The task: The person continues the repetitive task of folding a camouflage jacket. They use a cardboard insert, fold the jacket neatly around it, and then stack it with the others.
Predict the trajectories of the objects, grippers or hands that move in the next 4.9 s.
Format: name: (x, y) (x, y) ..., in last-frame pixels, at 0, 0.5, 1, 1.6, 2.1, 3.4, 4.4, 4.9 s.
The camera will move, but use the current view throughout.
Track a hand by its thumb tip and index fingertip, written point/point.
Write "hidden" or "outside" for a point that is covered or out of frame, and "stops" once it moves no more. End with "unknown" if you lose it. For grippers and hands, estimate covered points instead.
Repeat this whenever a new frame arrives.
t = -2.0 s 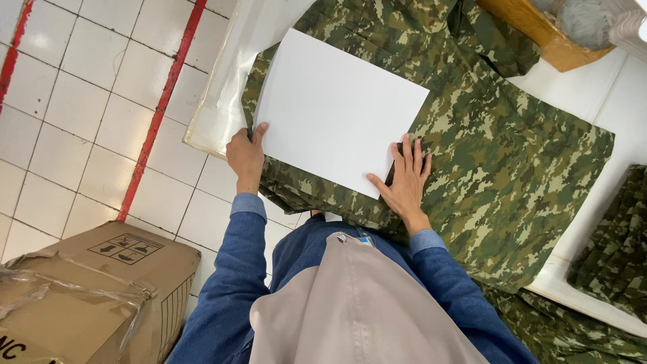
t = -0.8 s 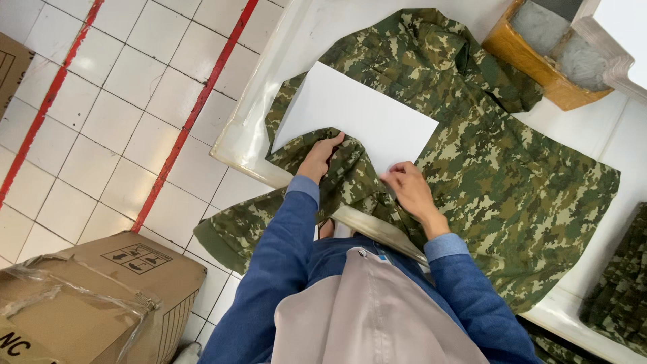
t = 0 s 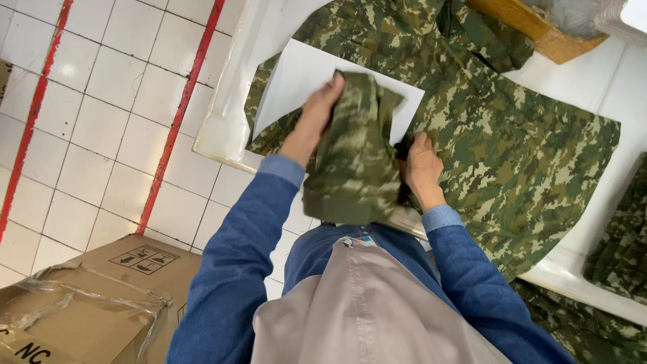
camouflage jacket: (435, 136) (426, 137) (429, 129) (427, 132) (424, 120) (424, 127) (418, 150) (411, 150)
white cardboard insert: (329, 91) (311, 79) (313, 80) (312, 77) (311, 75) (329, 81) (286, 91) (286, 91)
left hand: (344, 90)/(331, 93) (312, 124)/(302, 109) (312, 120)/(302, 115) (303, 117)/(303, 123) (305, 118)/(315, 116) (317, 119)/(324, 110) (291, 84)/(282, 62) (344, 136)/(316, 86)
right hand: (415, 171)/(413, 145) (408, 213)/(417, 194) (570, 216)/(606, 207) (518, 129)/(539, 129) (489, 109)/(494, 114) (513, 130)/(507, 136) (394, 208)/(369, 177) (542, 135)/(537, 101)

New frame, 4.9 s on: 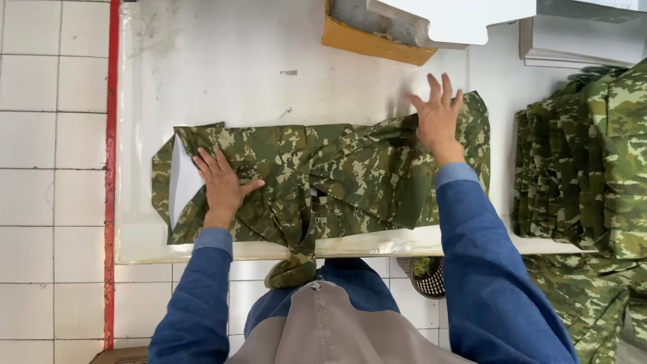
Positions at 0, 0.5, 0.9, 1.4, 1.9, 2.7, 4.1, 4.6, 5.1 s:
camouflage jacket: (329, 182) (328, 188) (327, 190) (330, 188) (324, 190) (320, 188) (320, 199) (319, 187) (349, 180)
white cardboard insert: (185, 180) (185, 180) (185, 180) (185, 180) (185, 180) (185, 180) (185, 180) (185, 180) (225, 157)
left hand: (263, 190)/(217, 155) (259, 198)/(216, 154) (259, 199)/(216, 153) (260, 195)/(215, 154) (260, 198)/(216, 153) (262, 194)/(216, 152) (256, 212)/(221, 155) (252, 212)/(231, 158) (254, 185)/(242, 179)
right hand: (431, 129)/(414, 105) (410, 181)/(397, 180) (469, 168)/(485, 158) (492, 159)/(495, 167) (422, 200)/(434, 173) (331, 280)/(341, 274) (469, 289)/(465, 258) (385, 183)/(394, 163) (292, 189)/(292, 181)

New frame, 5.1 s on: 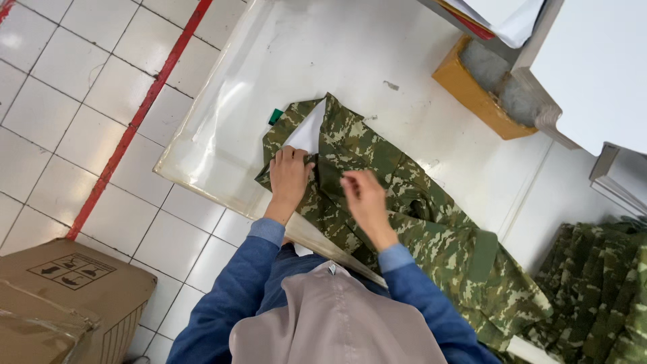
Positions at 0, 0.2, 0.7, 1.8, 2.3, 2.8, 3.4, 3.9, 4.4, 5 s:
camouflage jacket: (399, 207) (405, 207) (396, 188) (369, 189) (372, 190) (377, 192) (385, 192) (373, 188) (397, 195) (392, 195)
white cardboard insert: (306, 131) (306, 133) (303, 124) (306, 123) (307, 122) (310, 121) (310, 122) (308, 119) (311, 120) (288, 110)
clear plastic clip: hidden hidden hidden hidden (325, 143) (324, 149) (323, 156) (306, 146) (316, 144) (300, 126)
left hand: (314, 168)/(305, 157) (318, 166)/(310, 162) (319, 155)/(308, 154) (319, 155)/(299, 153) (308, 153)/(306, 151) (311, 152)/(308, 153) (312, 156)/(311, 150) (309, 157)/(301, 150) (301, 144)/(299, 146) (368, 216)/(381, 192)
right hand: (349, 189)/(352, 182) (321, 182)/(329, 179) (319, 172)/(319, 171) (494, 74)/(489, 68) (334, 147)/(332, 141) (318, 169)/(324, 164) (325, 165)/(319, 159) (316, 144)/(309, 144) (326, 137)/(330, 141) (519, 287)/(516, 290)

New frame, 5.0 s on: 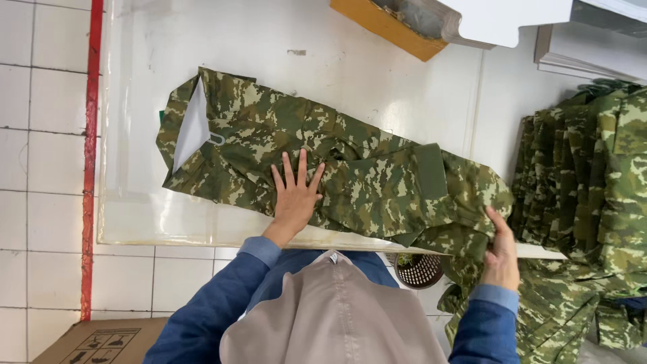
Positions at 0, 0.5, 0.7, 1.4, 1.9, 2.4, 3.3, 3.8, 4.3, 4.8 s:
camouflage jacket: (339, 167) (273, 144) (265, 138) (282, 133) (324, 170) (321, 169) (330, 179) (325, 178) stops
left hand: (324, 197)/(327, 169) (332, 189)/(331, 167) (317, 213)/(321, 201) (252, 222)/(245, 208) (278, 228)/(273, 226) (295, 200)/(280, 176) (299, 151)/(300, 142) (302, 150)/(290, 168) (291, 142)/(276, 153) (285, 141)/(275, 139)
right hand: (488, 208)/(490, 209) (170, 126)/(186, 88) (191, 135)/(203, 93) (353, 186)/(359, 180) (378, 227)/(382, 236) (353, 193)/(362, 174) (360, 155)/(365, 150) (358, 150)/(364, 144) (363, 139)/(376, 146) (365, 149)/(369, 128)

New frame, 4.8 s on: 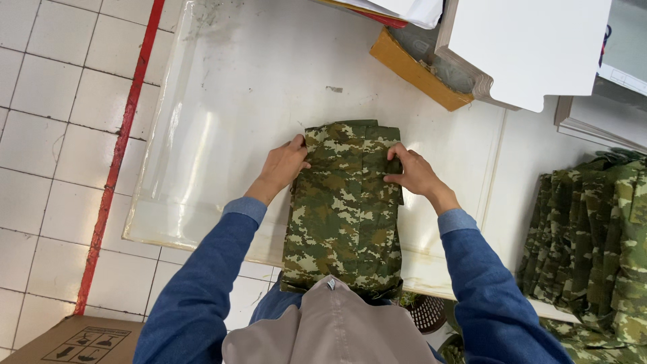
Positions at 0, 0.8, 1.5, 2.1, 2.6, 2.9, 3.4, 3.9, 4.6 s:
camouflage jacket: (344, 207) (350, 210) (353, 212) (357, 202) (391, 218) (394, 210) (395, 206) (399, 216) (407, 212)
white cardboard insert: hidden (337, 153) (357, 157) (356, 170) (355, 180) (355, 176) (355, 173) (347, 184) (345, 178)
clear plastic clip: hidden hidden hidden hidden hidden hidden hidden (429, 162) (335, 200)
left hand: (311, 167)/(302, 164) (326, 174)/(321, 163) (354, 178)/(331, 169) (317, 160)/(309, 160) (336, 215)/(326, 210) (339, 212)/(329, 207) (333, 209)/(331, 206) stops
right hand: (386, 184)/(392, 165) (388, 192)/(397, 180) (363, 176)/(378, 173) (386, 151)/(396, 150) (397, 139)/(400, 139) (445, 74)/(448, 77) (466, 80)/(467, 83) (436, 165)/(432, 167) (338, 199)/(337, 195)

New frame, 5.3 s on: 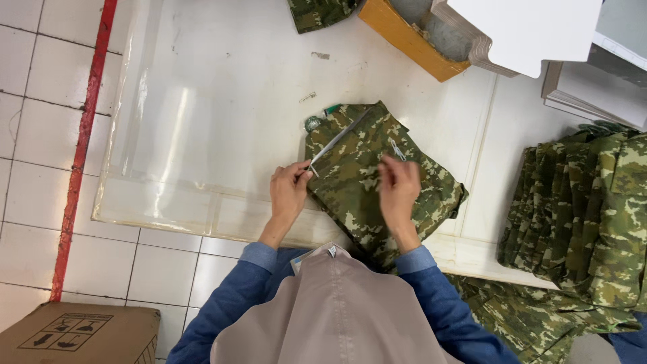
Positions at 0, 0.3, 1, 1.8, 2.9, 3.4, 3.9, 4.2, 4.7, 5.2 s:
camouflage jacket: (382, 182) (381, 183) (382, 182) (382, 182) (383, 180) (382, 194) (395, 195) (386, 190) (386, 190) (428, 200)
white cardboard insert: (332, 145) (334, 141) (345, 128) (357, 113) hidden hidden hidden hidden hidden hidden
clear plastic clip: (397, 151) (388, 143) (383, 135) (378, 125) (355, 110) (360, 128) hidden hidden hidden hidden
left hand: (311, 177)/(311, 169) (310, 176)/(311, 172) (336, 159)/(332, 146) (365, 134)/(348, 124) (352, 125)/(350, 132) (346, 129)/(352, 122) (351, 111)/(355, 118) (315, 216)/(309, 210) (331, 229)/(307, 218) (450, 222)/(390, 177)
right hand: (377, 170)/(379, 162) (387, 150)/(392, 149) (457, 61)/(457, 60) (379, 135)/(380, 134) (357, 117)/(362, 120) (430, 234)/(432, 240) (397, 260)/(397, 257) (368, 270)/(371, 251) (389, 269)/(388, 266) (430, 249)/(427, 247)

